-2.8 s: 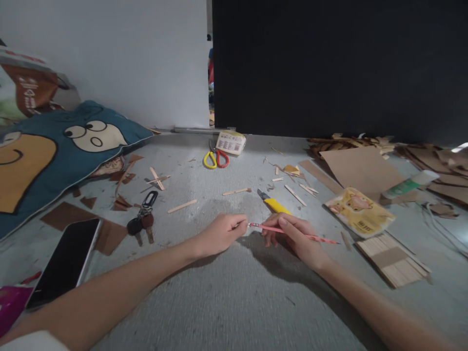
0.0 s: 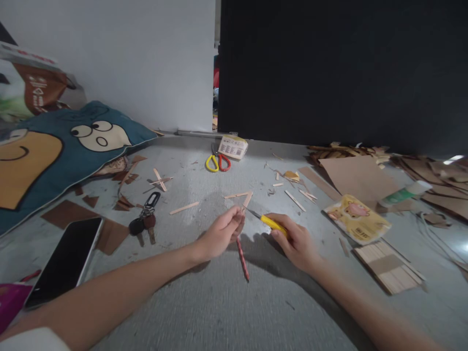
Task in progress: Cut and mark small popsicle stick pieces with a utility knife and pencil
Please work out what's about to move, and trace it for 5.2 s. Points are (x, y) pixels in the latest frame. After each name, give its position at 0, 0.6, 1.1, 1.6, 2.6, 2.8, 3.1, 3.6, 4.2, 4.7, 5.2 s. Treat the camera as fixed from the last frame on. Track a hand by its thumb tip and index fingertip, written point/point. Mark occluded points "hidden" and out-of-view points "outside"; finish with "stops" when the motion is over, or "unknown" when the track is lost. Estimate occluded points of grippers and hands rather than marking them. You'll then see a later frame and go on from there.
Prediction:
left hand: (245, 211)/(237, 225) (242, 211)/(239, 224) (245, 211)/(240, 224) (244, 212)/(240, 224) (245, 208)/(239, 222) (248, 215)/(239, 224) (251, 218)/(240, 229) (246, 224)/(237, 228) (247, 228)/(239, 233) (245, 230)/(239, 230) (246, 211)/(235, 225)
right hand: (270, 227)/(262, 220) (271, 224)/(262, 221) (272, 223)/(262, 221) (273, 223)/(263, 221) (273, 224)/(261, 219) (272, 226)/(262, 219) (266, 228)/(269, 229) (266, 226)/(272, 231) (264, 226)/(269, 232) (264, 227)/(268, 230) (268, 226)/(273, 228)

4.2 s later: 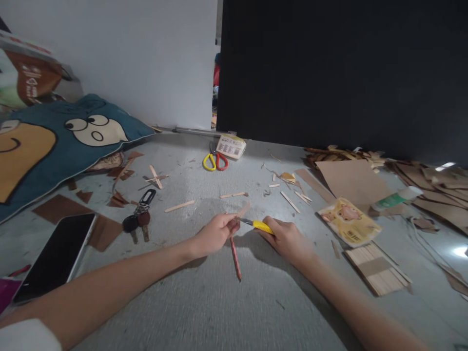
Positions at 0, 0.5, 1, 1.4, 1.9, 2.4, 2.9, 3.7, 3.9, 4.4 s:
left hand: (241, 228)/(233, 232) (239, 230)/(233, 230) (240, 211)/(230, 225) (240, 209)/(233, 226) (239, 210)/(233, 226) (242, 218)/(232, 227) (241, 227)/(232, 236) (235, 230)/(228, 229) (238, 232)/(230, 232) (238, 234)/(231, 235)

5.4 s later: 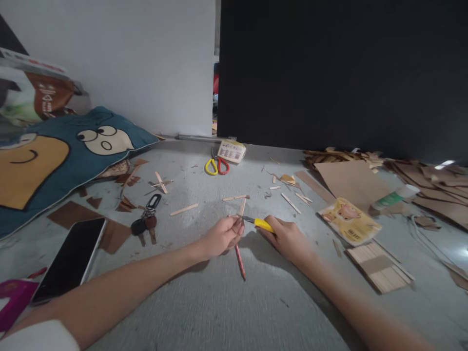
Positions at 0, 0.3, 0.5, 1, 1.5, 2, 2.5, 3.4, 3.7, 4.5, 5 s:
red patterned pencil: (237, 249) (237, 249) (237, 249) (237, 249) (237, 249) (237, 249) (237, 249) (219, 219) (219, 211) stops
yellow utility knife: (264, 224) (266, 224) (266, 225) (269, 229) (271, 228) (280, 219) (271, 214) (273, 203) (288, 209) (282, 234) (278, 251)
short popsicle stick piece: (242, 209) (244, 208) (243, 208) (246, 214) (248, 215) (239, 208) (259, 231) (255, 235) (253, 235) (249, 236) (247, 236)
left hand: (248, 224)/(237, 233) (246, 221)/(238, 233) (245, 221)/(238, 233) (250, 228)/(241, 241) (251, 229)/(242, 244) (244, 219)/(236, 238) (253, 240)/(248, 258) (246, 229)/(252, 223) (255, 248)/(260, 238) (249, 257)/(253, 226) (250, 258)/(253, 227)
right hand: (260, 225)/(265, 231) (261, 225)/(266, 232) (260, 225)/(266, 232) (259, 230)/(265, 235) (261, 231)/(264, 235) (274, 220)/(273, 219) (260, 218)/(262, 223) (271, 207)/(271, 208) (284, 213)/(282, 207) unknown

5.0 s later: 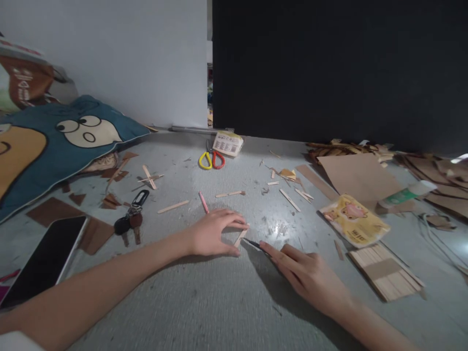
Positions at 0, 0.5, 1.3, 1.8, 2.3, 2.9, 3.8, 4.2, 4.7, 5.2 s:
yellow utility knife: (272, 253) (272, 253) (268, 256) (268, 256) (267, 256) (270, 261) (270, 259) (269, 258) (265, 240) (264, 232)
short popsicle stick piece: (241, 236) (241, 236) (241, 237) (241, 237) (241, 236) (240, 238) (239, 239) (237, 238) (235, 240) (233, 246)
right hand: (279, 262)/(260, 242) (274, 264)/(259, 242) (278, 263)/(258, 244) (280, 266)/(257, 245) (279, 266)/(256, 245) (271, 264)/(259, 244) (272, 264)/(258, 241) (272, 262)/(256, 242) (267, 244)/(248, 238) (271, 234)/(253, 228)

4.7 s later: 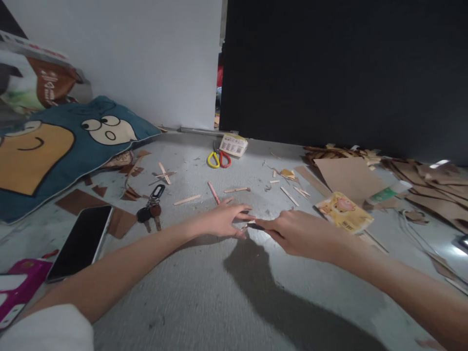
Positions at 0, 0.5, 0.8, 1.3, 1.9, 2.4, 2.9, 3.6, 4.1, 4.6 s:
yellow utility knife: (269, 227) (269, 218) (266, 209) (272, 206) (272, 209) (286, 204) (288, 207) (282, 209) stops
short popsicle stick piece: (245, 225) (244, 230) (243, 231) (248, 225) (251, 221) (257, 225) (257, 225) (255, 222) stops
left hand: (247, 239)/(255, 215) (250, 240)/(253, 210) (250, 241)/(252, 210) (248, 241)/(254, 214) (248, 235)/(252, 210) (223, 208)/(234, 200) (231, 210)/(242, 207) (248, 235)/(257, 215) stops
right hand: (271, 230)/(254, 226) (275, 220)/(260, 216) (260, 213)/(262, 211) (259, 198)/(265, 215) (257, 199)/(269, 220) (270, 193)/(282, 216) (273, 195)/(286, 218) (271, 199)/(282, 221) stops

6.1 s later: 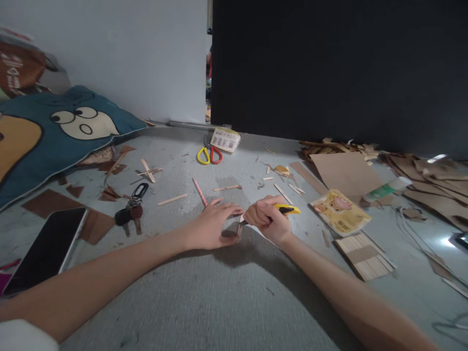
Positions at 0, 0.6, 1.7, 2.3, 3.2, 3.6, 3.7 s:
yellow utility knife: (271, 212) (271, 212) (269, 210) (296, 197) (310, 234) (313, 232) (308, 227)
short popsicle stick piece: (240, 225) (240, 225) (239, 223) (249, 227) (259, 224) (251, 214) (266, 211)
left hand: (238, 239)/(247, 215) (239, 239)/(248, 215) (241, 242)/(247, 210) (242, 241)/(247, 208) (244, 215)/(244, 214) (241, 218)/(244, 216) (252, 213)/(254, 213)
right hand: (257, 202)/(272, 224) (258, 202)/(271, 223) (254, 200)/(268, 223) (316, 183)/(282, 193) (310, 231)/(301, 230) (307, 235)/(303, 221) (303, 234)/(305, 207)

